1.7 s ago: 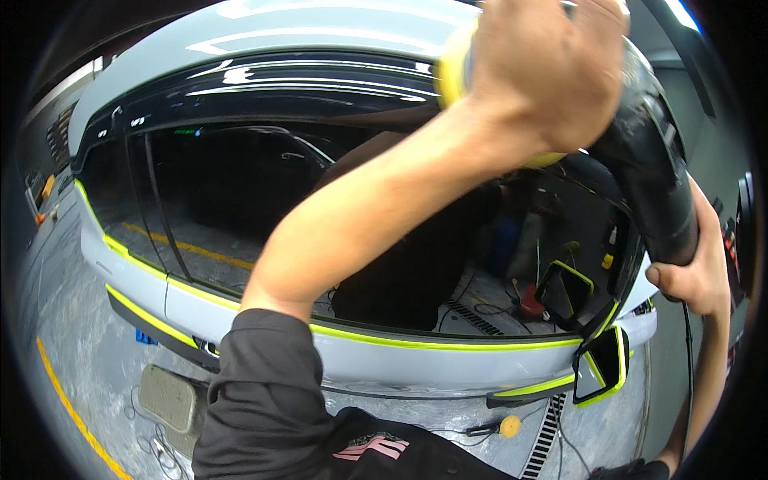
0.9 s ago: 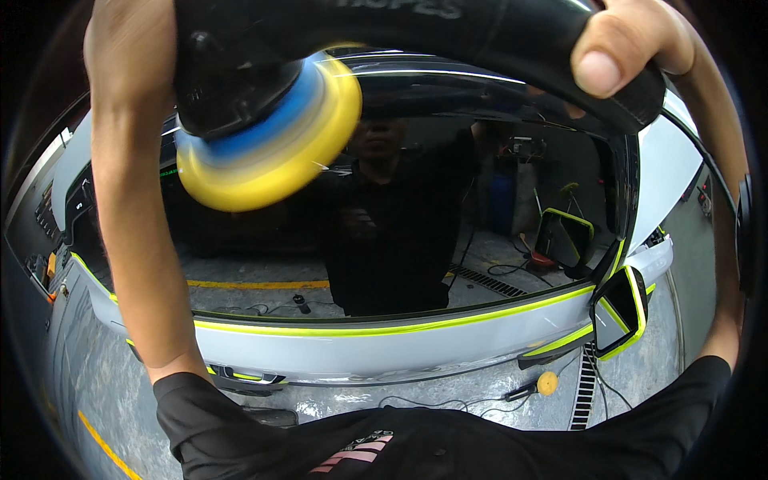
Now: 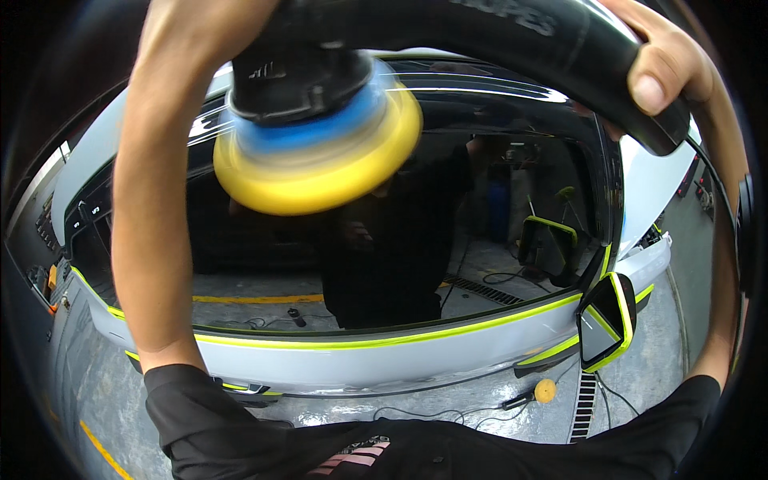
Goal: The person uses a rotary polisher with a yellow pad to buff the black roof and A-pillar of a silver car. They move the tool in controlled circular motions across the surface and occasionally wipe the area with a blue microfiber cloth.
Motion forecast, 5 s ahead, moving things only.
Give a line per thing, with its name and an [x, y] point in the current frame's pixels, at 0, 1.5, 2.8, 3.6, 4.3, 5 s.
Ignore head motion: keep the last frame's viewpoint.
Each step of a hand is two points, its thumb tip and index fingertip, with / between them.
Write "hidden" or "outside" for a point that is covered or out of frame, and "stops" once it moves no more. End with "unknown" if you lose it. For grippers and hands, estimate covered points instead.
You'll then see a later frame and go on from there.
black corded polisher with yellow pad: [384, 42] [354, 23] [102, 125] [79, 155] [269, 55] [566, 57]
right hand: [652, 137]/[522, 72] [604, 58]/[516, 32] [260, 46]/[282, 30] [216, 58]/[247, 36] outside/[407, 4] [672, 125]/[588, 69]

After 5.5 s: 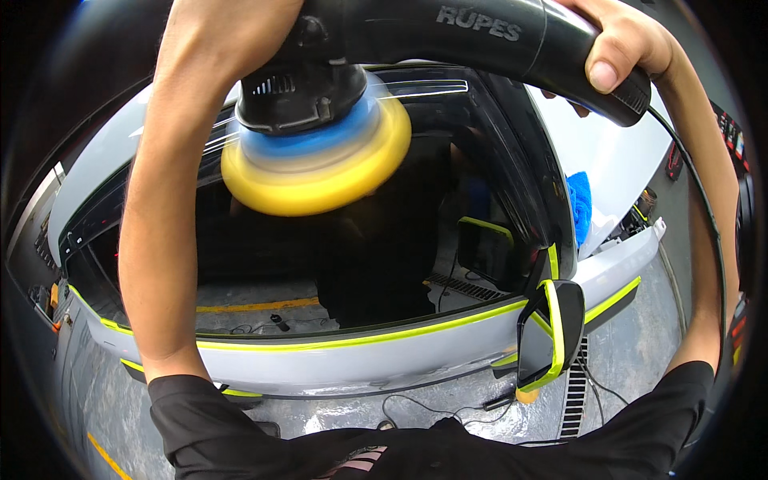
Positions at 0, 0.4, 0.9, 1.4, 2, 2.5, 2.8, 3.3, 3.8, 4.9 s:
black corded polisher with yellow pad: [378, 42] [481, 46] [560, 72] [602, 148] [589, 205] [590, 153] [587, 143] [597, 166] [594, 106] [553, 29]
right hand: [605, 82]/[481, 41] [631, 95]/[528, 52] [650, 136]/[580, 80] [624, 229]/[583, 166] [613, 267]/[579, 214] [609, 222]/[589, 142] [612, 219]/[611, 147] [604, 272]/[634, 212] [597, 243]/[618, 194] [589, 169]/[598, 110]

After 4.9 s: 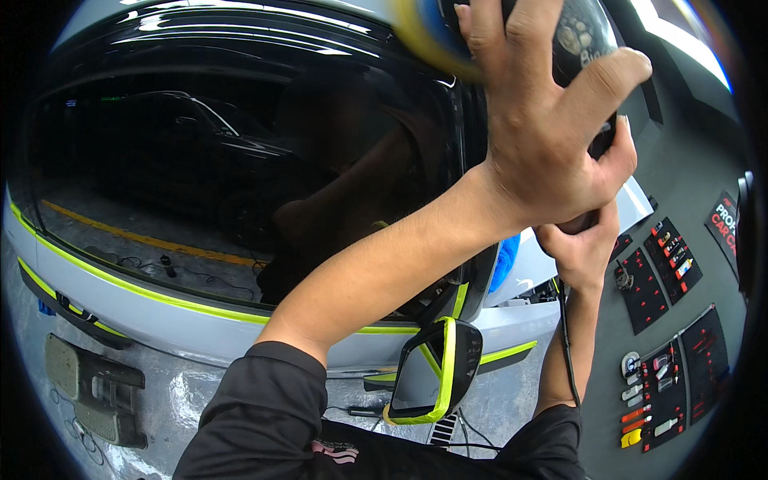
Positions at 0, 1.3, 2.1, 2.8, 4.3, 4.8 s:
black corded polisher with yellow pad: [570, 72] [565, 53] [551, 33] outside outside [561, 55]
left hand: [588, 81]/[626, 53] [587, 89]/[610, 52] [590, 71]/[604, 31] [554, 20]/outside [551, 31]/outside [606, 115]/[631, 71]
right hand: [536, 216]/[568, 167] [549, 214]/[581, 155] [557, 203]/[584, 144] [542, 183]/[573, 115] [538, 183]/[572, 108] [559, 215]/[592, 155]

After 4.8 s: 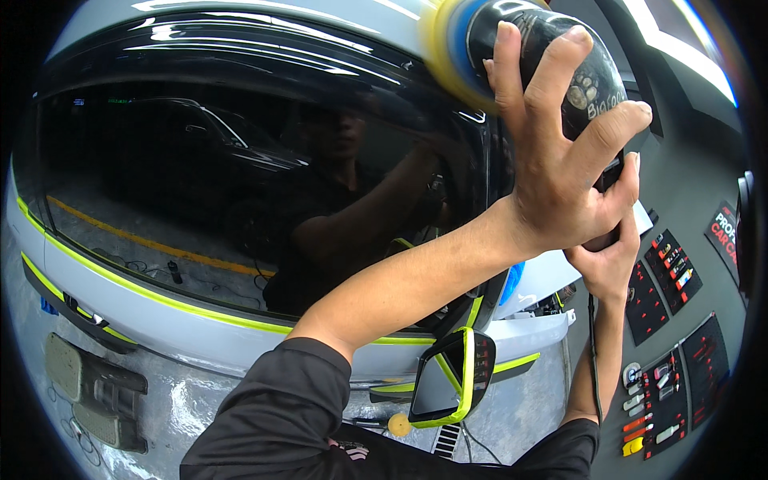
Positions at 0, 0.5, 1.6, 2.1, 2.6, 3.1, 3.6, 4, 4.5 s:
black corded polisher with yellow pad: [576, 96] [548, 64] [535, 41] [558, 78] [514, 24] [487, 2] outside outside outside
left hand: [612, 154]/[636, 123] [583, 101]/[600, 58] [581, 92]/[593, 37] [598, 131]/[624, 92] [557, 58]/outside [524, 21]/outside unknown
right hand: [568, 235]/[597, 181] [556, 219]/[587, 155] [548, 214]/[582, 142] [562, 233]/[593, 171] [541, 198]/[571, 128] [533, 184]/[565, 110] [516, 164]/[547, 84] [502, 150]/[530, 87] [494, 140]/[526, 50]

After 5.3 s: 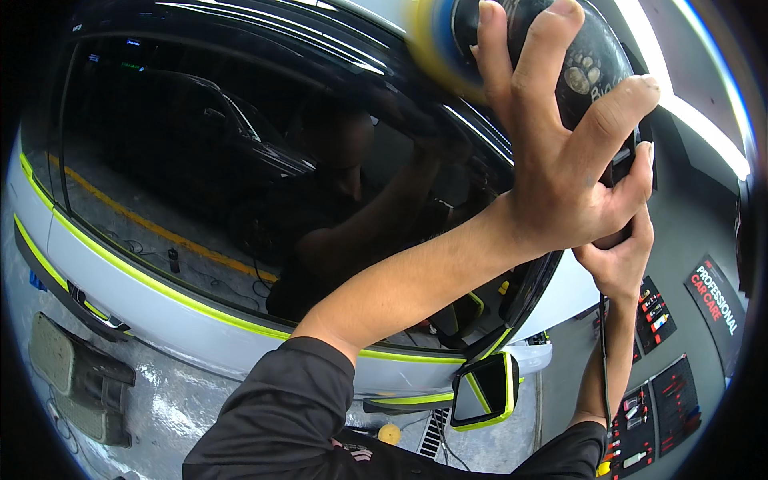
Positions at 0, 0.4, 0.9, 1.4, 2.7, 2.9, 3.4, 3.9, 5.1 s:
black corded polisher with yellow pad: [576, 82] [581, 91] [600, 161] [601, 157] [536, 56] [530, 48] [516, 31] [513, 31] [560, 200]
left hand: [611, 127]/[626, 75] [611, 133]/[627, 86] [629, 218]/[657, 200] [626, 214]/[658, 204] [581, 83]/[579, 24] [580, 80]/[577, 17] [560, 55]/outside [576, 67]/outside [594, 287]/[624, 243]
right hand: [578, 231]/[605, 173] [579, 236]/[606, 181] [584, 272]/[616, 226] [587, 273]/[615, 226] [564, 211]/[594, 134] [561, 206]/[591, 130] [556, 195]/[588, 115] [557, 196]/[587, 115] [517, 366]/[551, 308]

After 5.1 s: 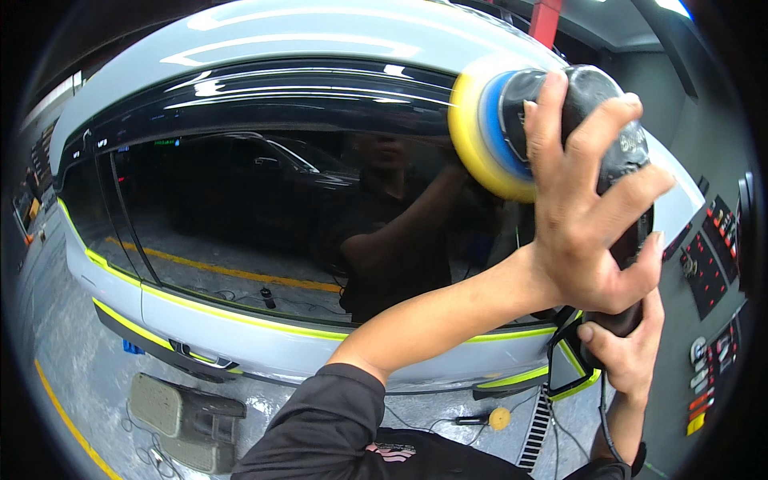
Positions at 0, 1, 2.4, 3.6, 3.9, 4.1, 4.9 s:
black corded polisher with yellow pad: [588, 156] [323, 210] [462, 194] [526, 292] [520, 300] [521, 304] [528, 323]
left hand: [637, 237]/[653, 184] [370, 299]/[270, 210] [477, 285]/[392, 147] [568, 377]/[534, 280] [561, 379]/[525, 286] [558, 382]/[529, 292] [552, 392]/[540, 308]
right hand: [585, 329]/[614, 263] [379, 386]/[407, 260] [416, 361]/[489, 260] [468, 413]/[500, 349] [468, 419]/[499, 357] [469, 419]/[500, 359] [474, 424]/[509, 369]

